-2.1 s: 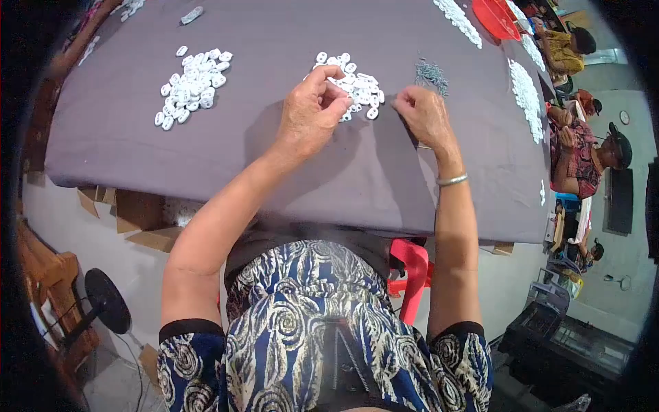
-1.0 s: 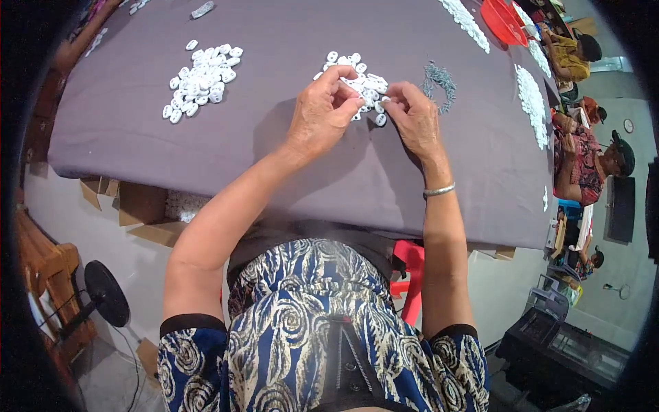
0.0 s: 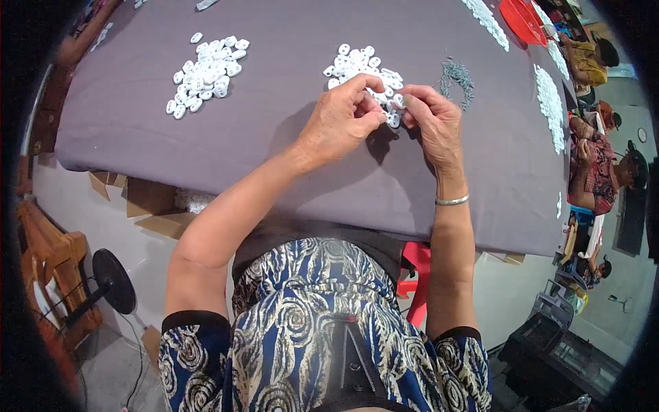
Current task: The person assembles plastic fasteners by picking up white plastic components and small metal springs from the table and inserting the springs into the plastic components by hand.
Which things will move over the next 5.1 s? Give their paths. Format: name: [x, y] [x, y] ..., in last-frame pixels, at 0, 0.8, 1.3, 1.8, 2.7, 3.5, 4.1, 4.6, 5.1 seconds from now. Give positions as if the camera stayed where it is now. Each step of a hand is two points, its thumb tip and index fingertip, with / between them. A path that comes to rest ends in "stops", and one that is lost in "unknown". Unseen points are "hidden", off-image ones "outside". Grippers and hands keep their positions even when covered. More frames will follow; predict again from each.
white oval plastic fastener shell: [398, 100] [389, 108] [383, 111] [386, 113] [388, 117] [386, 109] [382, 114] [379, 115] [355, 119]
left hand: [380, 115]/[381, 97] [379, 121]/[383, 99] [375, 118]/[380, 95] [375, 115]/[380, 96] [377, 115]/[379, 110] [379, 101]/[384, 100] [377, 104]/[379, 104] [375, 102]/[377, 105] [347, 85]/[385, 112]
right hand: [408, 97]/[400, 93] [397, 104]/[391, 100] [392, 111]/[387, 107] [382, 122]/[387, 105] [382, 122]/[390, 83] [370, 115]/[381, 101] [367, 121]/[384, 116] [361, 124]/[382, 119] [344, 129]/[352, 121]

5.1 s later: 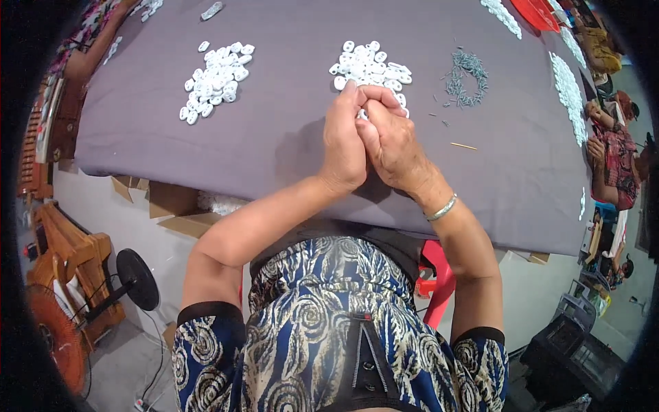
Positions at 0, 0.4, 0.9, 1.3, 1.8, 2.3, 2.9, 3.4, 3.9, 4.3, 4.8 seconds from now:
white oval plastic fastener shell: [362, 114] [358, 110] [364, 110] [376, 109] [375, 104] [385, 98] [387, 103] [389, 108] [242, 75] hidden hidden
left hand: [351, 81]/[393, 106] [335, 77]/[382, 98] [344, 74]/[383, 90] [346, 82]/[377, 86] [370, 88]/[374, 79] [375, 93]/[383, 88] [373, 92]/[386, 91] [382, 98]/[390, 98] [236, 72]/[240, 67] [251, 70]/[253, 64] [341, 79]/[343, 72]
right hand: [352, 125]/[361, 117] [348, 118]/[358, 114] [348, 120]/[367, 112] [358, 121]/[379, 108] [380, 110]/[396, 104] [403, 98]/[396, 108] [399, 100]/[391, 116] [402, 104]/[393, 120] [435, 90]/[432, 88] [420, 109]/[421, 104] [401, 116]/[405, 110]

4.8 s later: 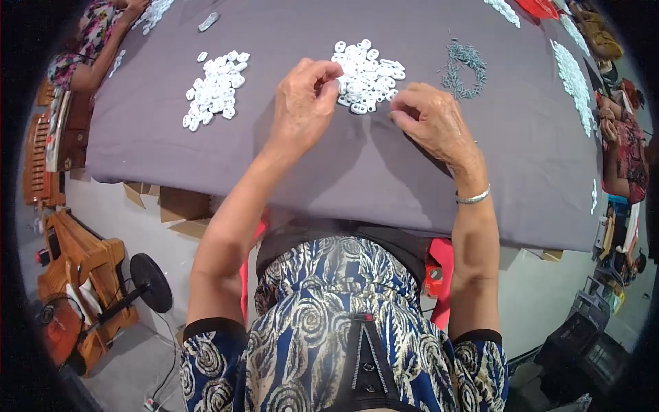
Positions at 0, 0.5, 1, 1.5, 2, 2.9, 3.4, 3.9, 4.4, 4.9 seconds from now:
white oval plastic fastener shell: [392, 115] [377, 106] [361, 98] [377, 98] [378, 107] [393, 126] [401, 138] stops
small white plastic fastener insert: hidden hidden hidden hidden hidden [351, 129] [374, 108] [369, 108] [372, 111] [371, 114]
left hand: [335, 80]/[337, 73] [341, 90]/[344, 81] [347, 99]/[350, 85] [360, 104]/[369, 89] [360, 113]/[379, 99] [318, 71]/[319, 64] [359, 103]/[364, 88] [364, 109]/[363, 93] [365, 108]/[359, 83] [367, 113]/[370, 94]
right hand: [397, 113]/[402, 107] [372, 105]/[380, 101] [373, 104]/[378, 102] [385, 100]/[385, 103] [385, 104]/[384, 110] [362, 135]/[369, 131] [386, 109]/[382, 106] [380, 107]/[379, 110] [382, 108]/[374, 104] [378, 115]/[376, 113]

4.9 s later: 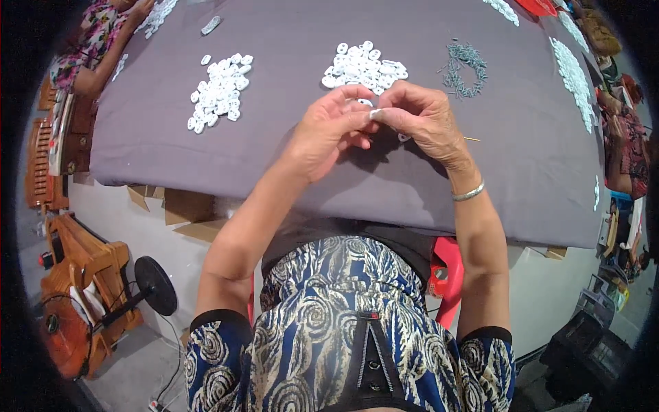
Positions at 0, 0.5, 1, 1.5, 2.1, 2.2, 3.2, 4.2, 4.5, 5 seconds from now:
white oval plastic fastener shell: [404, 137] [404, 137] [404, 137] [404, 137] [404, 137] [404, 137] [404, 137] [404, 137] [402, 138] [392, 95]
small metal spring: hidden hidden hidden [433, 109] [388, 80] [383, 83] [369, 103] hidden hidden hidden
left hand: [370, 113]/[373, 95] [367, 115]/[365, 92] [365, 111]/[361, 88] [368, 112]/[364, 92] [372, 113]/[369, 92] stops
right hand: [381, 114]/[379, 113] [377, 113]/[381, 117] [456, 91]/[456, 94] [441, 106]/[441, 101] [399, 86]/[395, 82] [394, 86]/[390, 84] [375, 102]/[378, 107] [424, 114]/[424, 111] [409, 140]/[414, 131] [398, 93]/[398, 94]

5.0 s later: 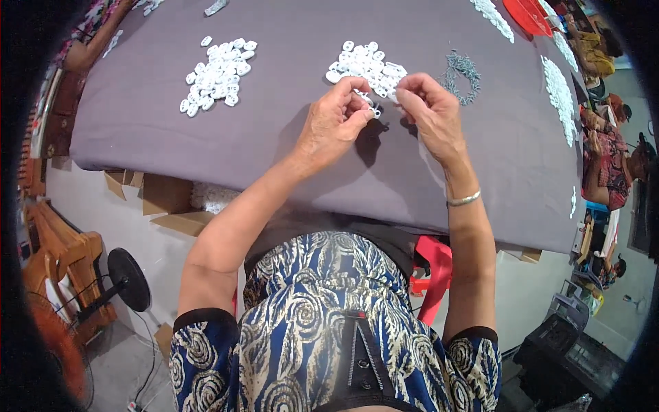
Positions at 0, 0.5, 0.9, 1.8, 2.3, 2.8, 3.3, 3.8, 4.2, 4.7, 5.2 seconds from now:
white oval plastic fastener shell: [396, 96] [381, 99] [379, 100] [377, 103] [373, 109] [380, 114] [379, 115] [377, 117] [373, 111] [368, 104] [362, 97]
left hand: [369, 112]/[369, 93] [368, 114]/[370, 92] [368, 115]/[371, 92] [367, 115]/[371, 93] [366, 115]/[370, 91] [369, 116]/[374, 92] [374, 115]/[380, 96] [367, 111]/[378, 104] [358, 97]/[386, 112] [336, 78]/[361, 108] [364, 105]/[362, 104]
right hand: [398, 95]/[398, 95] [387, 94]/[386, 96] [385, 97]/[384, 96] [385, 101]/[383, 99] [380, 110]/[380, 106] [379, 124]/[382, 105] [371, 127]/[377, 104] [364, 130]/[378, 116] [345, 137]/[359, 126] [349, 130]/[350, 122] [350, 114]/[370, 114]

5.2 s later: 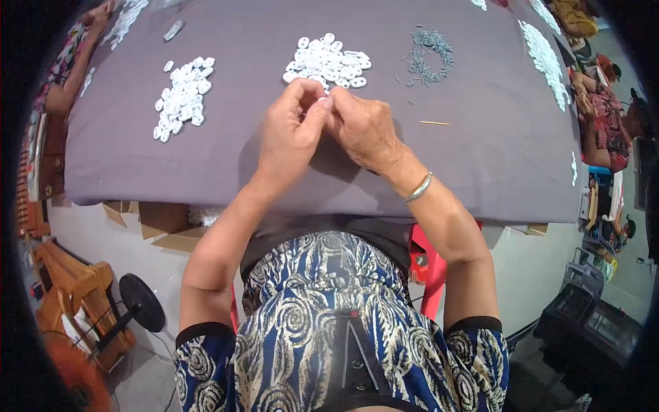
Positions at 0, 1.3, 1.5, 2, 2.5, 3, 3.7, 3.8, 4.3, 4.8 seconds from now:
white oval plastic fastener shell: [327, 93] [228, 82] stops
small white plastic fastener insert: hidden [311, 101] [329, 94] [334, 101] [336, 100] [334, 106] [337, 104] stops
small metal spring: hidden hidden hidden hidden hidden hidden [399, 78] [396, 77] [337, 88] [334, 93]
left hand: [327, 100]/[326, 100] [295, 89]/[297, 82] [312, 95]/[315, 86] [331, 106]/[337, 93] [332, 101]/[336, 98] [326, 106]/[330, 99] [331, 105]/[333, 102] [331, 104]/[333, 101] [333, 100]/[328, 82] [332, 106]/[326, 84]
right hand: [317, 112]/[338, 108] [329, 105]/[327, 92] [345, 101]/[342, 95] [342, 99]/[345, 96] [345, 100]/[345, 98] [342, 101]/[338, 102] [405, 76]/[411, 75] [400, 75]/[407, 75] [344, 85]/[339, 88] [339, 87]/[339, 93]

